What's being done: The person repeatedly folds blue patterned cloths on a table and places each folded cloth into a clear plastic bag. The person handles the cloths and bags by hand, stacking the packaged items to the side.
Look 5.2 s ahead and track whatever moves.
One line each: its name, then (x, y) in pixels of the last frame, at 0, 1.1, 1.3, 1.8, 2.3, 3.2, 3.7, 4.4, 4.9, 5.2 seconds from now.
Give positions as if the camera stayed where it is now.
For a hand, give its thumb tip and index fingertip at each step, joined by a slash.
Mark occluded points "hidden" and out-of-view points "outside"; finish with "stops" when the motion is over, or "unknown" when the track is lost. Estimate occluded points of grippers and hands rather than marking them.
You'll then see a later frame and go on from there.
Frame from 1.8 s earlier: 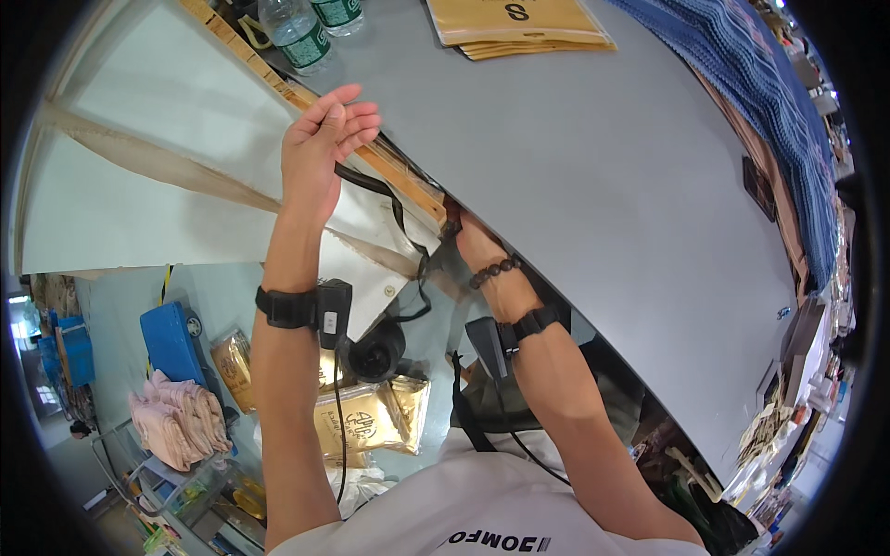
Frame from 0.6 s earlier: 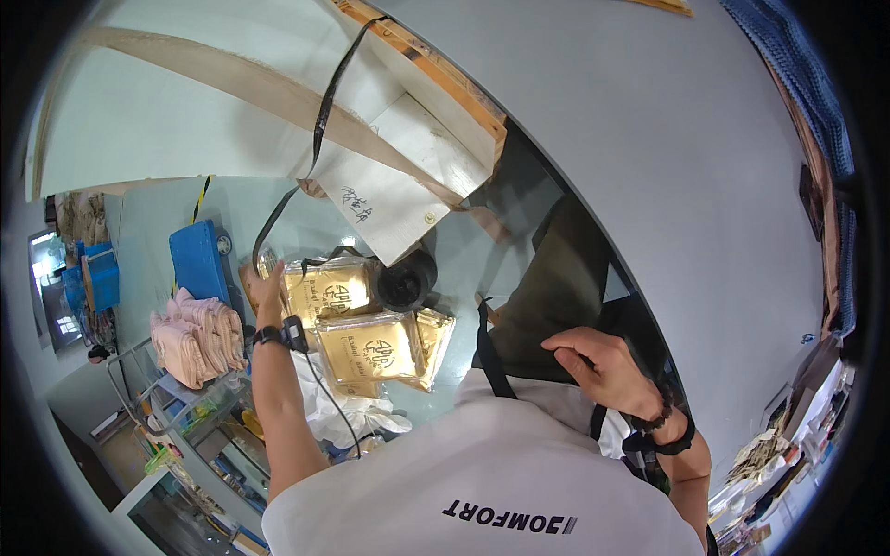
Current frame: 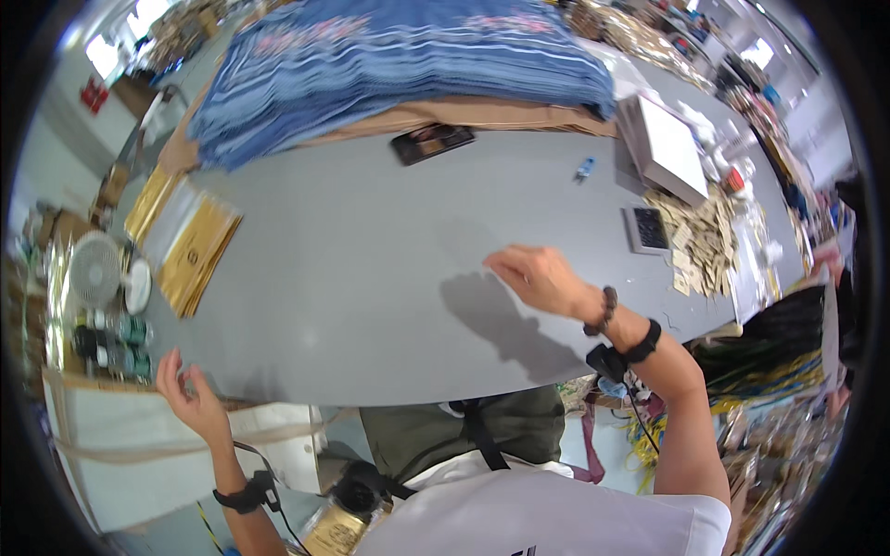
blue floral scarf: (403, 17) (425, 4) (422, 3) outside (431, 12) (430, 53) (441, 103) (391, 245) (421, 265) (434, 274)
left hand: (190, 369)/(173, 351) (476, 75)/(485, 66) (483, 45)/(487, 36) (415, 2)/(421, 9) (373, 40)/(369, 45) (293, 126)/(293, 137) (345, 178)/(356, 145) (136, 127)/(157, 87) (200, 397)/(209, 382) (290, 401)/(292, 380)
right hand: (497, 267)/(490, 263) (534, 51)/(542, 52) (542, 29)/(548, 36) (569, 61)/(563, 49) (715, 136)/(718, 126) (571, 134)/(529, 119) (521, 91)/(506, 73) (659, 36)/(639, 43) (689, 298)/(673, 300) (605, 340)/(600, 347)

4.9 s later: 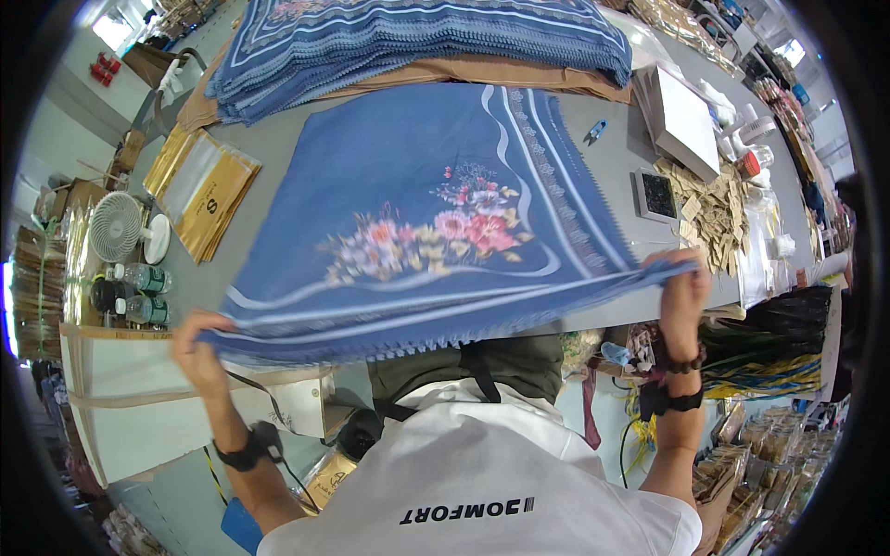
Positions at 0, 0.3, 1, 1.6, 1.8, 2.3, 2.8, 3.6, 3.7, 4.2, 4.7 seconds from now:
blue floral scarf: (424, 215) (439, 223) (429, 210) (436, 257) (435, 240) (436, 256) (482, 243) (440, 234) (438, 240) (432, 252) (481, 233)
left hand: (211, 336)/(221, 322) (296, 345)/(299, 324) (297, 146)/(293, 136) (303, 196)/(289, 192) (294, 160)/(286, 164) (293, 312)/(280, 302) (466, 265)/(467, 247) (389, 242)/(420, 242) (406, 253)/(399, 238) (266, 219)/(249, 198) (223, 203)/(209, 192)
right hand: (680, 261)/(664, 262) (599, 299)/(595, 306) (557, 113)/(558, 111) (544, 165)/(553, 154) (548, 126)/(557, 125) (575, 268)/(577, 257) (565, 235)/(591, 225) (452, 261)/(444, 243) (432, 269)/(421, 246) (426, 265)/(411, 235) (478, 238)/(472, 206)

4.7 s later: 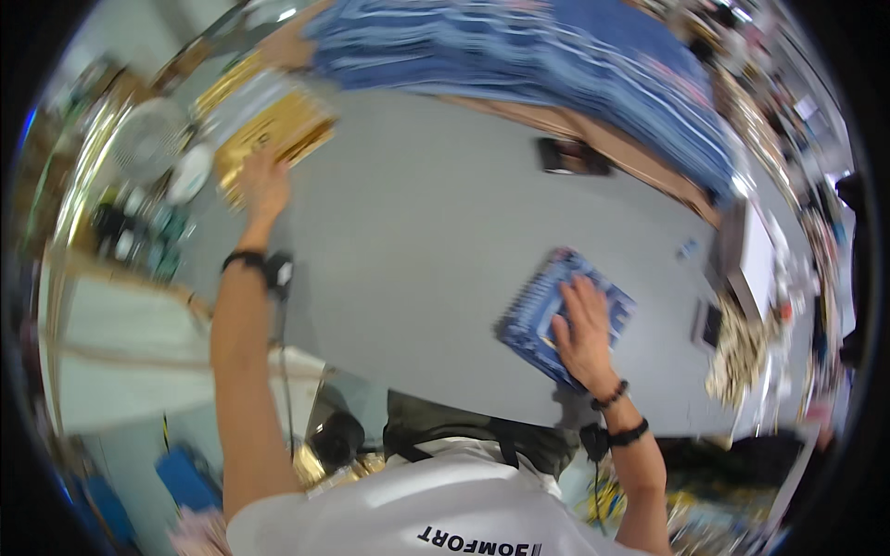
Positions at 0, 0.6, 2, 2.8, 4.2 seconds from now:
bundle of clear plastic bags: hidden (805, 398) (781, 336) (819, 349) (565, 433)
left hand: (281, 164)/(270, 146) (496, 303)/(501, 276) (618, 434)/(636, 413) (649, 418)/(669, 394) (552, 377)/(552, 322)
right hand: (558, 320)/(565, 288) (678, 316)/(681, 306) (775, 334)/(781, 335) (819, 378)/(821, 373) (569, 376)/(575, 376)

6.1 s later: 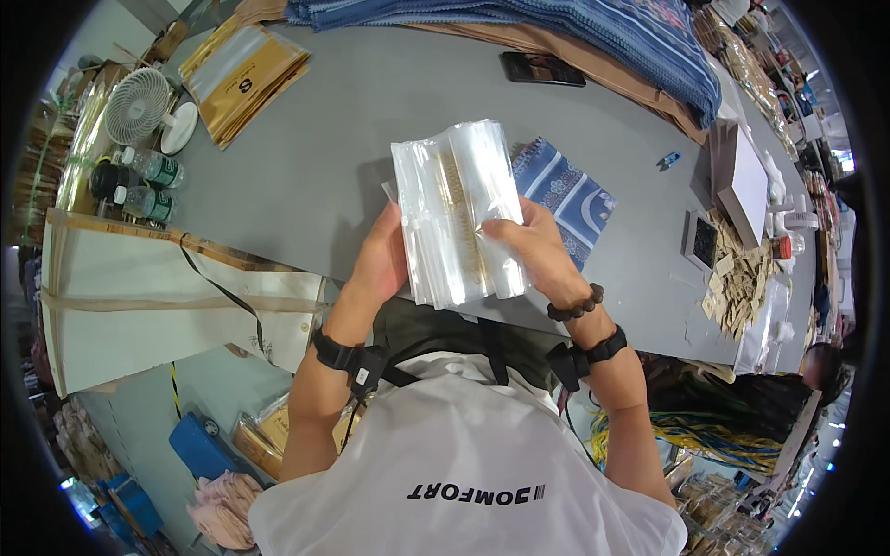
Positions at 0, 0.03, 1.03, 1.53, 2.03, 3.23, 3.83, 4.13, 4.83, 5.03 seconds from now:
blue floral scarf: (563, 202) (563, 202) (563, 202) (563, 202) (563, 202) (563, 202) (563, 202) (563, 202) (525, 205) (529, 245)
bundle of clear plastic bags: (458, 213) (458, 214) (250, 80) (249, 91) stops
clear plastic bag with gold print: hidden hidden hidden (229, 75) (355, 139) (371, 188) (383, 188) (367, 186) (401, 205) (407, 199)
left hand: (401, 198)/(426, 188) (406, 203)/(426, 192) (268, 100)/(256, 92) (217, 71)/(226, 76) (313, 92)/(329, 106) (367, 253)/(371, 243) (326, 258)/(331, 249) (328, 256)/(328, 245) (453, 253)/(477, 218) (456, 249)/(474, 220)
right hand: (483, 228)/(478, 208) (486, 227)/(479, 208) (567, 367)/(578, 366) (547, 334)/(555, 333) (492, 308)/(501, 305) (408, 269)/(402, 243) (392, 263)/(393, 252) (399, 228)/(402, 210) (484, 210)/(487, 160) (490, 261)/(493, 214)

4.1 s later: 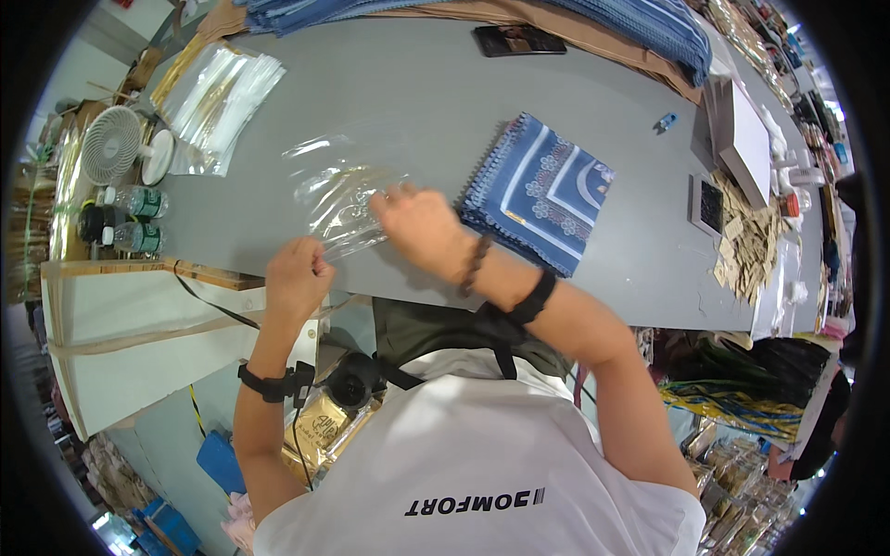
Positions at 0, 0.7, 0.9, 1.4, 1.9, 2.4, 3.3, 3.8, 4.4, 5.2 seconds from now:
blue floral scarf: (538, 192) (516, 187) (524, 229) (489, 215) (441, 263) (429, 221) (395, 221) (333, 215) (349, 219) (349, 229)
clear plastic bag with gold print: (348, 188) (385, 202) (390, 196) (383, 200) (370, 210) (388, 198) (368, 225) (341, 219) (352, 221) (351, 228)
left hand: (319, 264)/(317, 253) (446, 245)/(466, 206) (448, 241)/(463, 209) (445, 221)/(443, 199) (416, 206)/(406, 204) (417, 270)/(417, 283) (399, 254)/(382, 210) (359, 237)/(351, 196) (377, 244)/(366, 200) (401, 295)/(415, 309)
right hand: (387, 226)/(386, 208) (473, 197)/(470, 144) (486, 249)/(483, 200) (443, 220)/(440, 181) (388, 279)/(378, 225) (386, 226)/(396, 158) (423, 269)/(407, 224) (354, 265)/(335, 213) (388, 282)/(378, 206) (406, 292)/(414, 303)

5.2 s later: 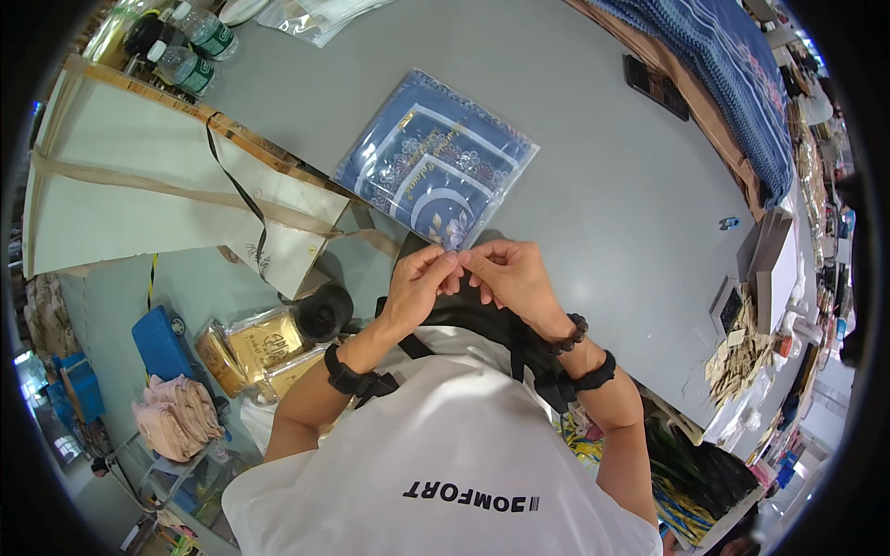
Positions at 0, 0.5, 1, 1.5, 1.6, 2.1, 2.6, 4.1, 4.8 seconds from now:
blue floral scarf: (435, 164) (430, 194) (244, 211) (283, 226) (282, 232) (286, 191) (264, 202) hidden hidden
blue floral scarf: (751, 69) (751, 69) (751, 69) (751, 69) (751, 69) (751, 69) (751, 69) (763, 27) (755, 18)
clear plastic bag with gold print: (438, 164) (433, 195) (246, 212) (285, 226) (284, 233) (288, 192) (266, 204) hidden hidden
left hand: (454, 255)/(459, 275) (419, 256)/(425, 243) (250, 245)/(249, 239) (288, 252)/(280, 256) (288, 260)/(267, 266) (295, 221)/(284, 220) (278, 217)/(268, 208) (715, 10)/(707, 16) outside
right hand: (464, 254)/(462, 268) (532, 219)/(538, 223) (550, 215)/(559, 226) (561, 216)/(570, 229) (563, 217)/(570, 228) (565, 219)/(574, 231) (577, 187)/(581, 189) (754, 88)/(759, 86) (830, 244)/(833, 245)

